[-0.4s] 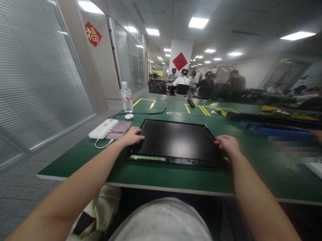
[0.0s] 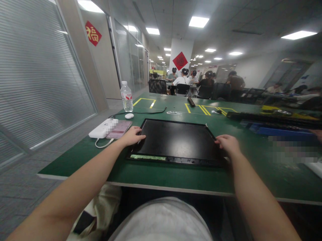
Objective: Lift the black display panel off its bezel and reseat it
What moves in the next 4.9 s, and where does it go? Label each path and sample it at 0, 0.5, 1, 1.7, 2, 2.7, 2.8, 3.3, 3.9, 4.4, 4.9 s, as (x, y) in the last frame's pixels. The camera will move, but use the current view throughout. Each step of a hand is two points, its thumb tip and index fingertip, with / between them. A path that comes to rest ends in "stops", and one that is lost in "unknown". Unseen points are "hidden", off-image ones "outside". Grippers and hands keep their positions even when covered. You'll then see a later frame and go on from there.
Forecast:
left hand: (146, 136)/(144, 133) (147, 134)/(144, 133) (148, 140)/(147, 130) (144, 154)/(153, 137) (144, 153)/(155, 138) (147, 146)/(152, 135) (146, 139)/(148, 133) (137, 136)/(143, 133) (138, 137)/(144, 135) (138, 136)/(143, 133) (138, 136)/(145, 129)
right hand: (217, 139)/(216, 139) (217, 139)/(216, 139) (215, 139)/(211, 135) (209, 142)/(205, 139) (209, 142)/(205, 140) (211, 140)/(207, 138) (214, 140)/(209, 137) (218, 146)/(212, 140) stops

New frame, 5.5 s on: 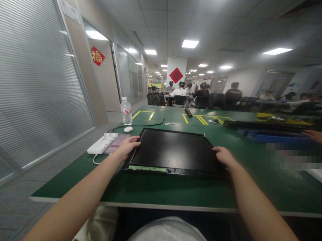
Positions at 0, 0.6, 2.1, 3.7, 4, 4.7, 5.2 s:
black display panel: (174, 149) (175, 151) (174, 148) (203, 136) (211, 137) (230, 141) (228, 140)
left hand: (141, 144)/(141, 137) (144, 147)/(144, 140) (144, 142)/(146, 135) (143, 149)/(144, 143) (140, 151)/(144, 144) (136, 151)/(145, 146) (137, 151)/(145, 147)
right hand: (218, 156)/(210, 150) (218, 156)/(210, 150) (216, 155)/(211, 150) (230, 139)/(226, 138) unknown

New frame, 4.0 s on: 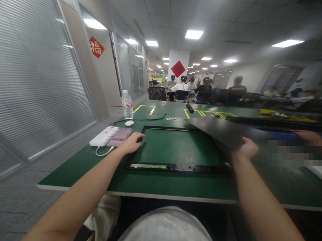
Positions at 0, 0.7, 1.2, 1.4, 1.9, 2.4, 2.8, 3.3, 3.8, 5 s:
black display panel: (213, 132) (232, 136) (229, 135) (229, 135) (228, 135) (227, 134) (213, 127) (188, 135) (174, 135) (170, 136)
left hand: (142, 145)/(146, 138) (138, 144)/(146, 139) (139, 145)/(146, 141) (139, 144)/(146, 141) (138, 144)/(146, 140) (139, 144)/(146, 140) (144, 136)/(146, 133) (142, 130)/(145, 129) (137, 129)/(141, 122) (136, 129)/(138, 123)

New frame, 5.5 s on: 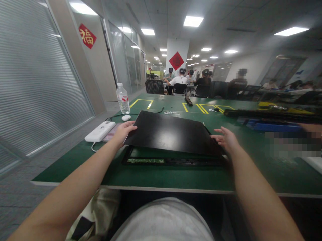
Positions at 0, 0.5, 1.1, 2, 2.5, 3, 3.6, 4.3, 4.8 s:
black display panel: (171, 133) (171, 133) (172, 135) (172, 137) (173, 137) (172, 136) (172, 138) stops
left hand: (139, 128)/(138, 123) (138, 129)/(136, 124) (140, 131)/(138, 127) (141, 134)/(139, 130) (141, 134)/(139, 130) (143, 132)/(140, 129) (142, 134)/(139, 131) (141, 138)/(139, 138) (142, 138)/(140, 138)
right hand: (220, 128)/(214, 130) (219, 129)/(214, 131) (218, 130)/(215, 132) (214, 133)/(213, 136) (214, 137)/(213, 137) stops

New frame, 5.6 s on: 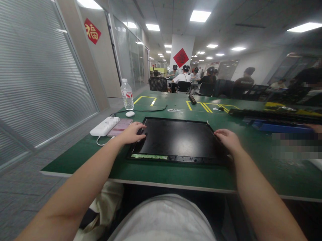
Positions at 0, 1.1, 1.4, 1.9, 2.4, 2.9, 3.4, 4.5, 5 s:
left hand: (146, 136)/(147, 128) (143, 154)/(154, 134) (144, 153)/(155, 132) (142, 152)/(156, 136) (147, 142)/(150, 132) (139, 134)/(144, 131) (139, 135)/(144, 131) (140, 133)/(145, 129) (139, 133)/(144, 128)
right hand: (216, 135)/(215, 133) (210, 139)/(207, 135) (211, 139)/(206, 136) (210, 139)/(206, 135) (214, 137)/(210, 134) (216, 140)/(213, 138) (218, 142)/(213, 139) stops

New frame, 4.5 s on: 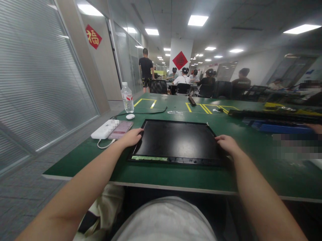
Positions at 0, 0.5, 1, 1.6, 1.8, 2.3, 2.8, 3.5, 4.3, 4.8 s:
black display panel: (177, 139) (177, 139) (176, 137) (176, 137) (176, 137) (176, 136) (176, 136) (176, 135) (179, 131) (179, 129)
left hand: (140, 135)/(145, 131) (139, 135)/(145, 130) (143, 130)/(144, 123) (146, 131)/(142, 124) (146, 132)/(145, 125) (146, 132)/(145, 124) (146, 131)/(145, 124) (146, 130)/(146, 123) (147, 129)/(147, 117) (146, 128)/(144, 114)
right hand: (218, 143)/(213, 140) (219, 143)/(213, 140) (219, 143)/(214, 140) (218, 143)/(214, 140) (219, 143)/(214, 140) (218, 143)/(213, 140) (218, 143)/(213, 140) (218, 143)/(214, 140) (215, 135)/(215, 136) (216, 133)/(216, 133)

